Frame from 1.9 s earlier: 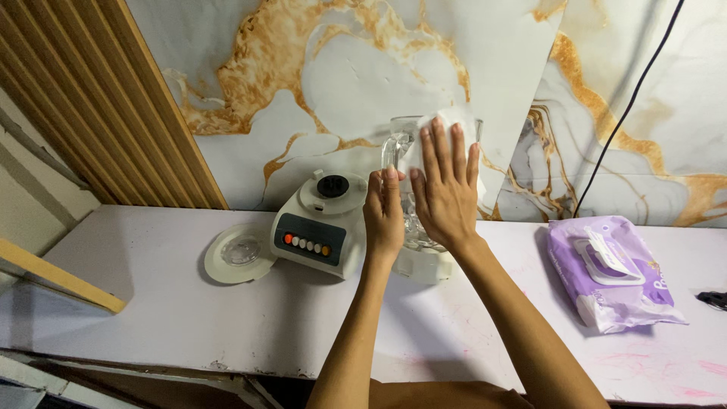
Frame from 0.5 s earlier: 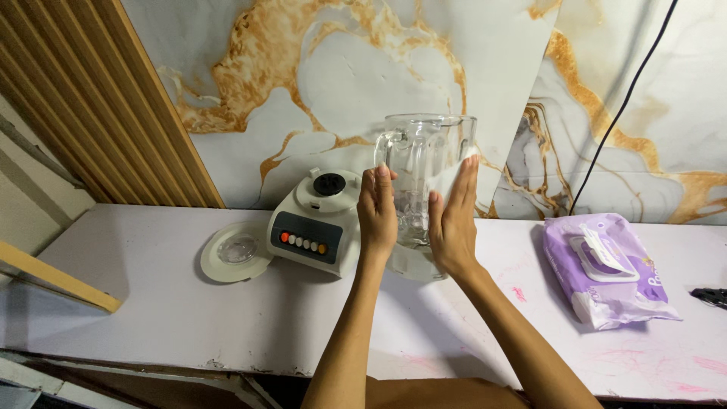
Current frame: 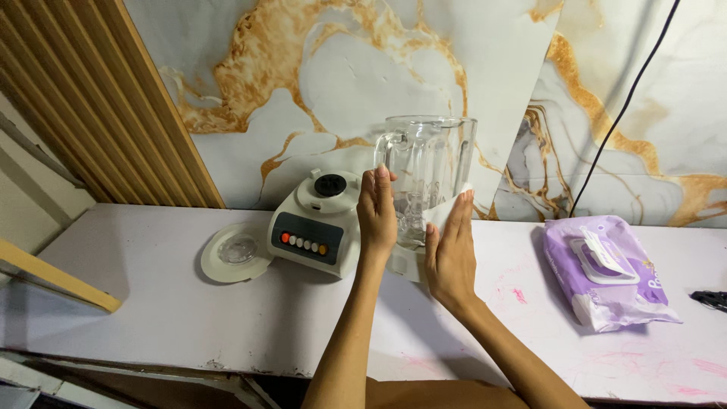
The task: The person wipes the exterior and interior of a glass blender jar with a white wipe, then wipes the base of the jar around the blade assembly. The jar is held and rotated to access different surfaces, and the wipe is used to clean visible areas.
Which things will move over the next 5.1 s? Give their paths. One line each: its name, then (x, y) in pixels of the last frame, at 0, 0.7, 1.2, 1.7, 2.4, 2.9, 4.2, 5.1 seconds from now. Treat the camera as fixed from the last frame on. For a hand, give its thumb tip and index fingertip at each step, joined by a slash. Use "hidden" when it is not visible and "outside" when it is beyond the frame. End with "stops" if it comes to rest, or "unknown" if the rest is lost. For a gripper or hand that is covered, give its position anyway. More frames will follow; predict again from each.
white wipe: (448, 209) (455, 176) (457, 147) (456, 120) (440, 150) (434, 199) (429, 225) (421, 261)
right hand: (431, 226)/(466, 194) (434, 189)/(474, 159) (436, 162)/(475, 128) (427, 150)/(427, 108) (411, 188)/(406, 149) (419, 242)/(407, 209) (409, 276)/(402, 245) (432, 273)/(420, 259)

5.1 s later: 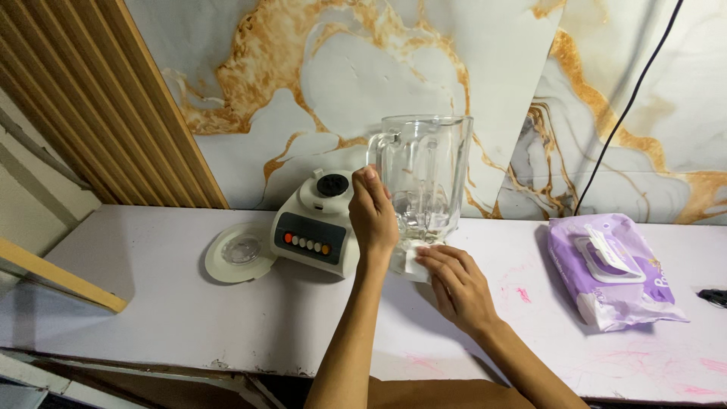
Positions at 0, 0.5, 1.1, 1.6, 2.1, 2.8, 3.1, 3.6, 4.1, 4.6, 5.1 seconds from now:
white wipe: (420, 260) (450, 248) (453, 216) (451, 204) (456, 179) (451, 190) (462, 185) (448, 178) (436, 178) (460, 175) (460, 174)
left hand: (371, 172)/(382, 177) (373, 170)/(373, 197) (380, 189)/(381, 216) (373, 200)/(379, 212) (369, 199)/(372, 210) (364, 197)/(369, 215) (363, 197)/(367, 211) (361, 198)/(369, 210) (363, 197)/(369, 209) (363, 197)/(370, 207) (359, 191)/(367, 193)
right hand: (432, 272)/(419, 258) (468, 240)/(466, 230) (438, 240)/(455, 207) (427, 231)/(458, 195) (422, 196)/(431, 161) (382, 156)/(387, 152) (389, 163)/(392, 155) (416, 169)/(424, 168) (441, 169)/(446, 171) (473, 160)/(467, 162) (465, 163)/(464, 169)

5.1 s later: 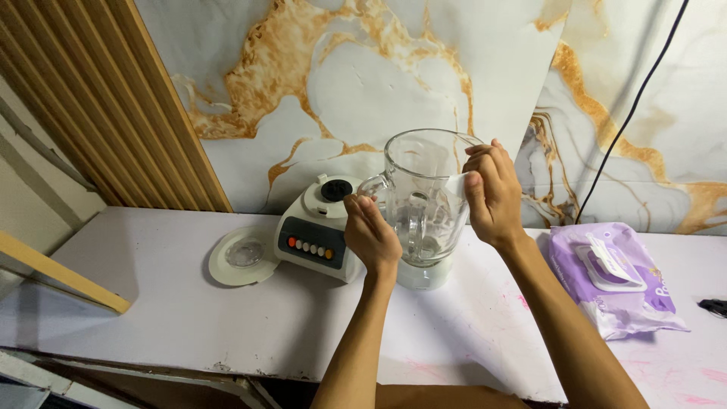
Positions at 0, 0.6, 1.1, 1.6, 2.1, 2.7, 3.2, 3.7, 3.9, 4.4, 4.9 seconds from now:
white wipe: (463, 182) (457, 186) (444, 187) (450, 181) (445, 179) (461, 186) (462, 183) (470, 174) (467, 173) (489, 174) (486, 187)
left hand: (363, 198)/(371, 199) (368, 188)/(367, 176) (367, 190)/(359, 179) (371, 185)/(358, 190) (369, 190)/(355, 182) (374, 190)/(363, 178) (371, 199)/(359, 178) (378, 199)/(360, 176) (390, 191)/(376, 174) (406, 188)/(393, 176) (410, 187)/(394, 175)
right hand: (469, 171)/(467, 177) (417, 177)/(430, 179) (434, 178)/(448, 180) (442, 182)/(461, 179) (432, 180)/(456, 180) (410, 175)/(431, 173) (406, 175)/(420, 162) (443, 193)/(450, 159) (452, 203)/(476, 168) (462, 201)/(499, 167) (485, 191)/(495, 162)

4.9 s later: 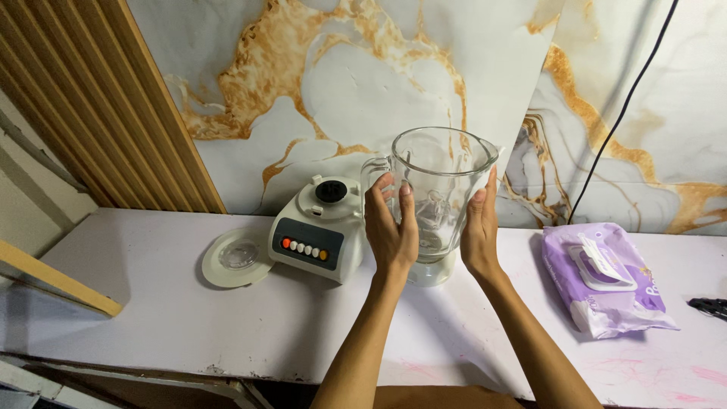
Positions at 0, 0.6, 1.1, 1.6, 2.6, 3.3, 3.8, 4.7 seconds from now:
glass blender jar: (435, 204) (436, 205) (437, 207) (442, 208) (446, 223) (437, 223) (430, 223) (419, 218)
white wipe: (482, 187) (476, 212) (458, 257) (469, 253) (483, 207) (505, 173) (506, 153) (440, 163)
left hand: (406, 188)/(391, 176) (464, 242)/(383, 173) (467, 237)/(384, 176) (469, 240)/(391, 176) (429, 207)/(425, 205) (378, 194)/(414, 194) (376, 191)/(413, 191) (363, 179)/(387, 182)
right hand: (481, 191)/(491, 163) (480, 212)/(466, 192) (471, 235)/(454, 229) (480, 234)/(463, 229) (496, 207)/(486, 198) (554, 175)/(527, 154) (544, 157)/(524, 139) (442, 170)/(442, 159)

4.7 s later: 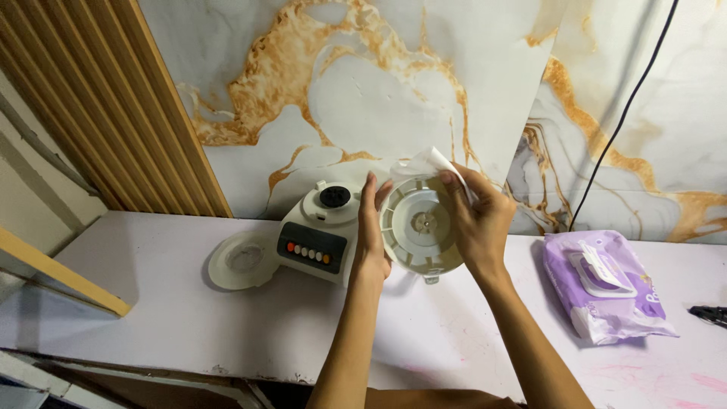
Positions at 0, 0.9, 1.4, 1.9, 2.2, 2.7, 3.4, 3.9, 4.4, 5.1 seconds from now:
glass blender jar: (423, 222) (436, 221) (442, 221) stops
white wipe: (443, 168) (466, 194) (466, 189) (437, 201) (442, 202) (447, 204) (458, 233) (454, 232) (477, 253) (463, 237)
left hand: (369, 183)/(392, 187) (397, 177)/(409, 160) (392, 178)/(412, 162) (391, 179)/(413, 163) (395, 179)/(415, 164) stops
right hand: (445, 175)/(445, 164) (465, 218)/(470, 199) (433, 230)/(425, 196) (412, 248)/(408, 219) (414, 238)/(425, 201) (423, 236)/(451, 205) (437, 265)/(444, 247) (420, 259)/(431, 246) (480, 254)/(477, 246) (453, 251)/(457, 234)

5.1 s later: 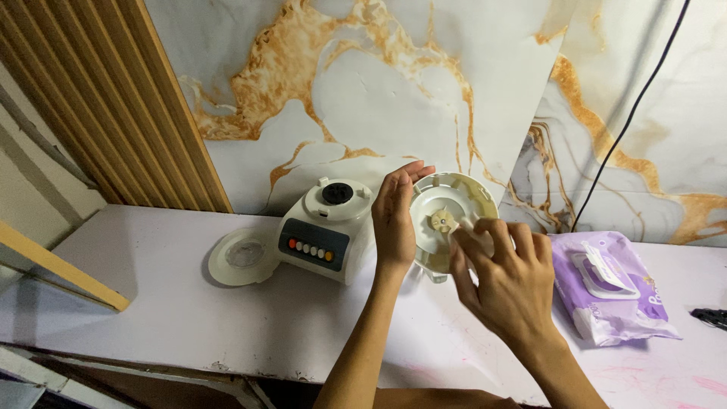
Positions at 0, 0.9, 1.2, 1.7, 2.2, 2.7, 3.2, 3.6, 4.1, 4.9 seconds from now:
white wipe: (468, 236) (432, 220) (441, 239) (475, 246) (480, 211) (455, 205) (445, 209) (461, 209) (480, 224) (436, 230)
left hand: (401, 175)/(421, 165) (399, 176)/(421, 166) (399, 177)/(419, 166) (414, 177)/(432, 168) (416, 177)/(434, 167) (413, 176)/(431, 166) (409, 177)/(428, 167) (412, 176)/(427, 166) (420, 178)/(439, 171) (392, 187)/(432, 172)
right hand: (457, 250)/(461, 233) (417, 252)/(424, 217) (420, 253)/(424, 227) (456, 249)/(462, 238) (481, 216)/(485, 200) (463, 214)/(452, 196) (449, 224)/(433, 205) (457, 210)/(461, 197) (466, 235)/(476, 230) (428, 261)/(433, 228)

